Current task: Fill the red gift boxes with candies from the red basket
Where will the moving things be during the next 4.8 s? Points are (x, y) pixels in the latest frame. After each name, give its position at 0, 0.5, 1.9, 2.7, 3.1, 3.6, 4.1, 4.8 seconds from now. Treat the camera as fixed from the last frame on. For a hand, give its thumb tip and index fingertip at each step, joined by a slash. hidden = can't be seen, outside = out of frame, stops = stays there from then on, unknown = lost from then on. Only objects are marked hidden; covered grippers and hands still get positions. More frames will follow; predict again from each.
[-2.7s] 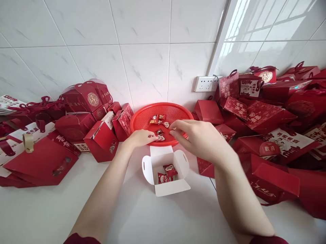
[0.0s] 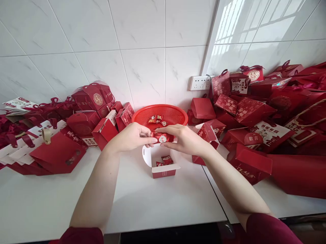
red gift box with white interior and rounded flaps: (163, 163) (163, 163) (163, 163) (163, 160) (152, 169) (156, 155) (161, 159) (161, 159)
small red candy with a white picture: (162, 138) (158, 140) (156, 141) (156, 159) (152, 159) (159, 148) hidden hidden
left hand: (159, 140)/(153, 145) (155, 143)/(146, 147) (153, 145)/(145, 142) (148, 151)/(149, 150) (150, 144)/(157, 141) (153, 132)/(155, 130) (144, 140)/(152, 139) (154, 152)/(154, 142)
right hand: (162, 143)/(156, 132) (159, 145)/(154, 139) (159, 145)/(153, 139) (172, 135)/(174, 140) (167, 146)/(166, 139) (172, 133)/(165, 129) (170, 139)/(167, 139) (165, 154)/(166, 147)

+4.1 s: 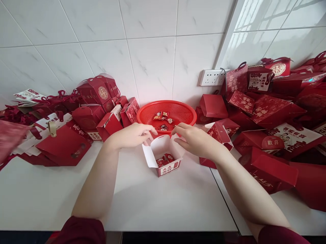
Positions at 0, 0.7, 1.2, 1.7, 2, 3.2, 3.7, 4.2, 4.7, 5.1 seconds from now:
red gift box with white interior and rounded flaps: (166, 158) (166, 157) (167, 158) (168, 160) (165, 165) (82, 159) (83, 126) (84, 101) (80, 98) (80, 98)
left hand: (149, 138)/(158, 137) (160, 151)/(160, 140) (161, 152)/(165, 146) unknown
right hand: (177, 138)/(174, 137) (172, 155)/(173, 147) (175, 155)/(174, 153) (173, 151)/(175, 148) (171, 153)/(172, 154) (146, 181)/(153, 183) (146, 181)/(154, 181) (145, 180)/(152, 179) (163, 140)/(164, 140) (226, 120)/(228, 121)

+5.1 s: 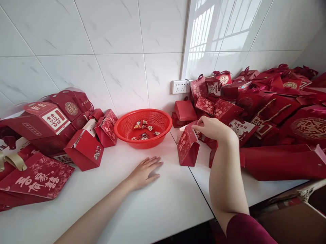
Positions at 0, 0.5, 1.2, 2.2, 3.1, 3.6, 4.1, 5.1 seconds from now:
red floral gift box with gold characters: (188, 145) (191, 147) (174, 147) (154, 163) (147, 168) (147, 166) (147, 167) (149, 162)
left hand: (159, 175)/(164, 162) (159, 175)/(164, 163) (146, 152)/(149, 149) (149, 175)/(148, 165) (145, 159)/(133, 169) (140, 148)/(146, 144) (139, 148)/(132, 163) (133, 151)/(135, 147)
right hand: (193, 125)/(196, 126) (194, 129)/(179, 126) (179, 135)/(183, 139) (158, 154)/(161, 153) (150, 152)/(151, 151) (151, 150)/(158, 156) (158, 152)/(162, 154) (153, 139)/(151, 129)

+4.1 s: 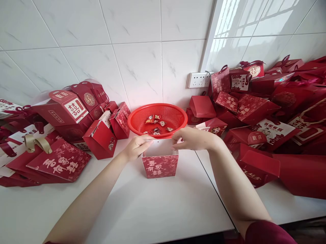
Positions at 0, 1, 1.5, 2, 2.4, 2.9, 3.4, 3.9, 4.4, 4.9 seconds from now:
red candy packet with a round white label: hidden hidden hidden hidden (162, 121) (166, 117) (159, 127) (159, 133) (162, 134) (157, 128)
left hand: (153, 141)/(145, 156) (145, 144)/(147, 140) (147, 145)/(149, 142) (146, 143)/(148, 139) (144, 142)/(147, 132) (125, 114)/(128, 109) (153, 126)/(150, 133) (155, 127)/(153, 137) (157, 129)/(158, 135) (151, 124)/(150, 134)
right hand: (173, 148)/(178, 150) (166, 133)/(164, 124) (162, 136)/(163, 133) unknown

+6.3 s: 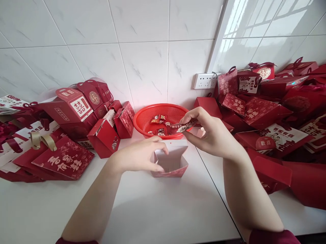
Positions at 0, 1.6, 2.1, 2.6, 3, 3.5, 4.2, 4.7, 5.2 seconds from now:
red floral gift box with gold characters: (170, 161) (172, 163) (170, 161) (174, 172) (172, 167) (174, 169) (175, 167) (173, 164) (164, 157)
red candy packet with a round white label: (182, 127) (176, 171) (174, 168) (174, 176) (172, 171) (174, 171) (176, 172) (173, 170) hidden
red, black and white wrapped candy: hidden hidden hidden hidden hidden hidden (175, 120) (157, 118) (155, 117)
left hand: (164, 170)/(168, 158) (168, 178)/(168, 163) (167, 171)/(166, 160) (168, 188)/(176, 172) (166, 185)/(175, 170) (168, 189)/(180, 169) (168, 182)/(179, 170) (166, 181)/(178, 165) (159, 155)/(169, 149)

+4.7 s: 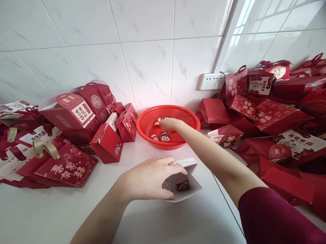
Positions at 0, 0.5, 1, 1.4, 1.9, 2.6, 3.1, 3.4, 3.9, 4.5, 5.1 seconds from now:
red floral gift box with gold characters: (182, 180) (173, 172) (176, 180) (176, 180) (177, 181) (191, 200) (195, 201) (192, 191) (185, 187) (177, 170) (179, 182)
red candy packet with a round white label: (182, 185) hidden hidden hidden hidden (191, 197) (193, 197) (192, 192) hidden hidden hidden
red, black and white wrapped candy: (161, 122) (159, 121) (176, 141) (174, 150) (185, 166) (222, 170) (219, 160) (217, 162) (212, 161) (188, 153) (182, 164)
left hand: (175, 199)/(187, 180) (166, 167)/(177, 160) (172, 145)/(169, 144) (174, 155)/(171, 158) (171, 162)/(174, 154) (192, 216)/(197, 188) (191, 213)/(191, 192) (191, 195)/(195, 182) (174, 165)/(172, 168) (171, 145)/(172, 144) (184, 174)/(180, 169)
right hand: (162, 131)/(163, 129) (162, 131)/(163, 127) (184, 135)/(187, 138) (180, 148)/(183, 150) (196, 164)/(196, 164) (241, 169)/(238, 167) (235, 159)/(234, 160) (231, 160)/(233, 162) (223, 157)/(225, 159) (198, 147)/(201, 150) (187, 161)/(191, 157)

